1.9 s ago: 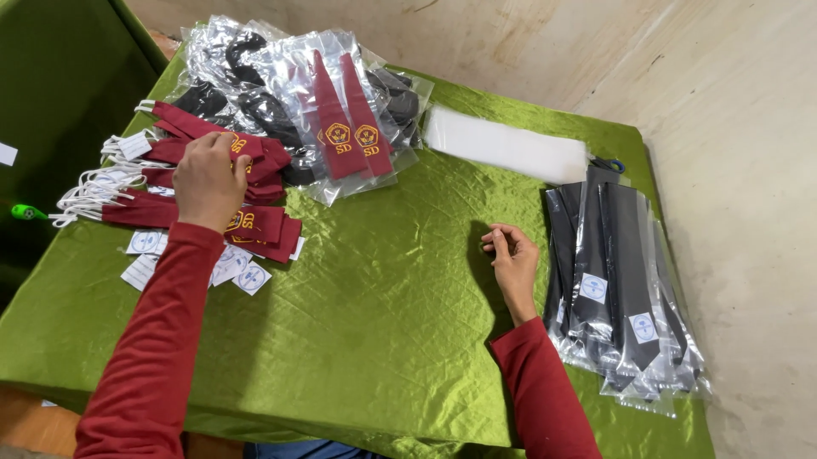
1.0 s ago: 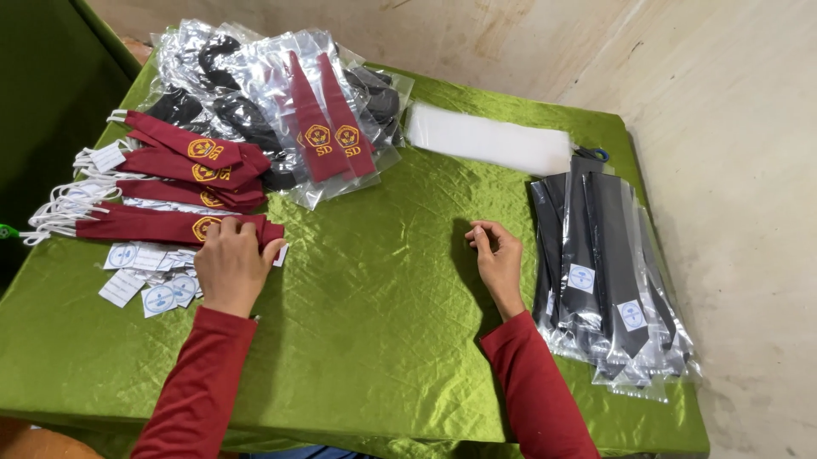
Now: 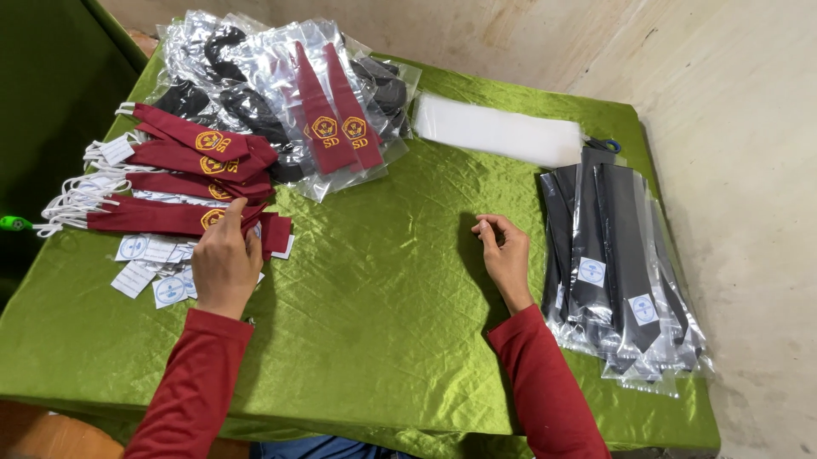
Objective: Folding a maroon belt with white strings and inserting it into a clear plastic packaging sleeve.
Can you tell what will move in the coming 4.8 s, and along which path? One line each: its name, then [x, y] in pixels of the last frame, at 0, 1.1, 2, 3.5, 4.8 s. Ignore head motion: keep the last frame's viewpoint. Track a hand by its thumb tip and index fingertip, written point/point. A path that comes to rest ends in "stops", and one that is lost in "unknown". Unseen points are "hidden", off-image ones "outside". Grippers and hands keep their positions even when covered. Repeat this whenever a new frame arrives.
maroon SD tie with white strings: [176, 218] [209, 190] [445, 221] [443, 221] [438, 223]
left hand: [250, 236]/[243, 203] [200, 190]/[201, 184] [389, 237]/[384, 212] [366, 221]/[350, 224] [427, 259]/[429, 219]
right hand: [484, 223]/[476, 219] [481, 223]/[475, 220] [504, 220]/[505, 234] [512, 218]/[515, 231] [435, 248]/[441, 216]

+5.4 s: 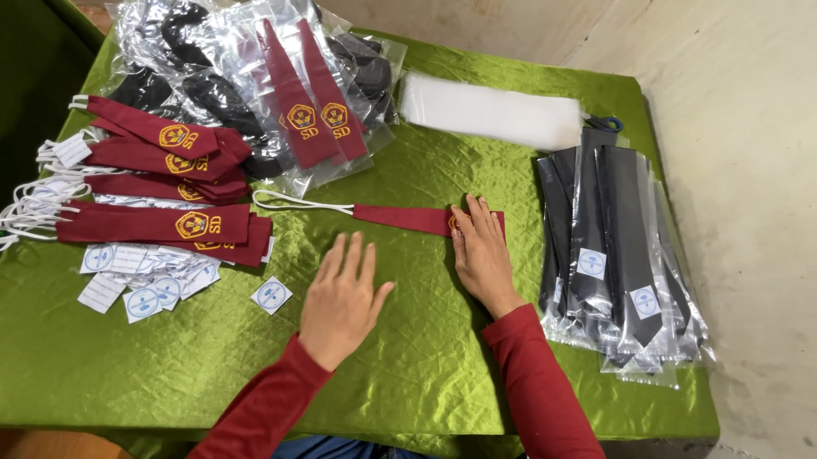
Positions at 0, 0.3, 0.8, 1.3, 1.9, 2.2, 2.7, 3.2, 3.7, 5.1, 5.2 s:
maroon SD tie with white strings: [429, 221] [431, 223] [428, 224] [422, 220] [424, 216] [421, 207] [420, 230] [417, 229] [414, 238] [439, 239] [429, 241]
white label with blue round logo: [271, 296] [238, 288] [221, 273] stops
left hand: [392, 285]/[371, 248] [323, 324]/[288, 275] [373, 273]/[378, 257] [395, 233]/[383, 202] [390, 211]/[377, 209] [427, 192]/[428, 197] [411, 170]/[433, 195] [401, 180]/[423, 172] [394, 184]/[399, 165] [437, 252]/[453, 261] [427, 250]/[440, 261]
right hand: [453, 232]/[453, 207] [453, 234]/[453, 210] [437, 236]/[438, 210] [459, 232]/[461, 206] [447, 229]/[451, 205] [418, 212]/[416, 212] [416, 204]/[413, 200] [418, 202]/[417, 205] [408, 216]/[403, 217] [486, 166]/[481, 171] [481, 171]/[475, 177]

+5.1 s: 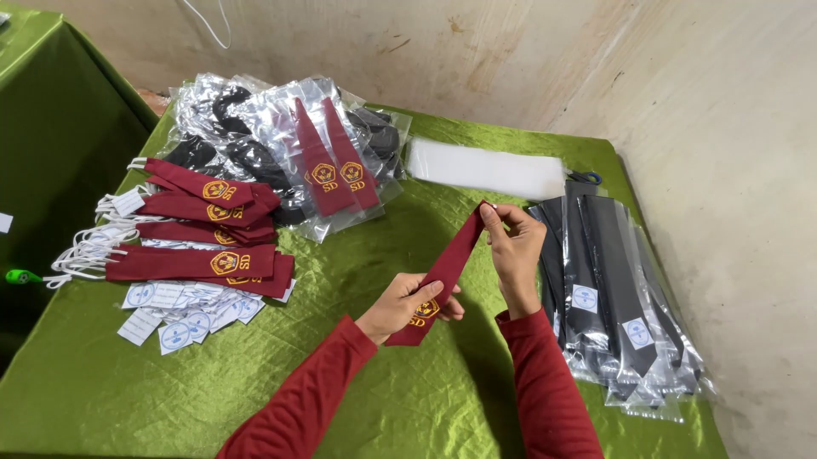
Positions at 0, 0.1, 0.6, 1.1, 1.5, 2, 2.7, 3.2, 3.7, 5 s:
maroon SD tie with white strings: [444, 272] [435, 275] [422, 297] [418, 300] [419, 299] [416, 298] [419, 300] [442, 308] stops
left hand: [442, 283]/[457, 292] [433, 283]/[445, 293] [417, 294]/[403, 314] [418, 284]/[401, 279] [444, 323]/[439, 283] [434, 390]/[423, 321] [407, 299]/[408, 279] [422, 285]/[429, 277] [435, 261]/[439, 254] [439, 274]/[446, 264]
right hand: [481, 207]/[478, 212] [478, 213]/[473, 218] [457, 235]/[458, 242] [453, 237]/[463, 243] [442, 267]/[439, 249] [449, 266]/[444, 239] [451, 264]/[441, 241] [463, 254]/[462, 231] [454, 252]/[457, 230] [450, 237]/[453, 237]

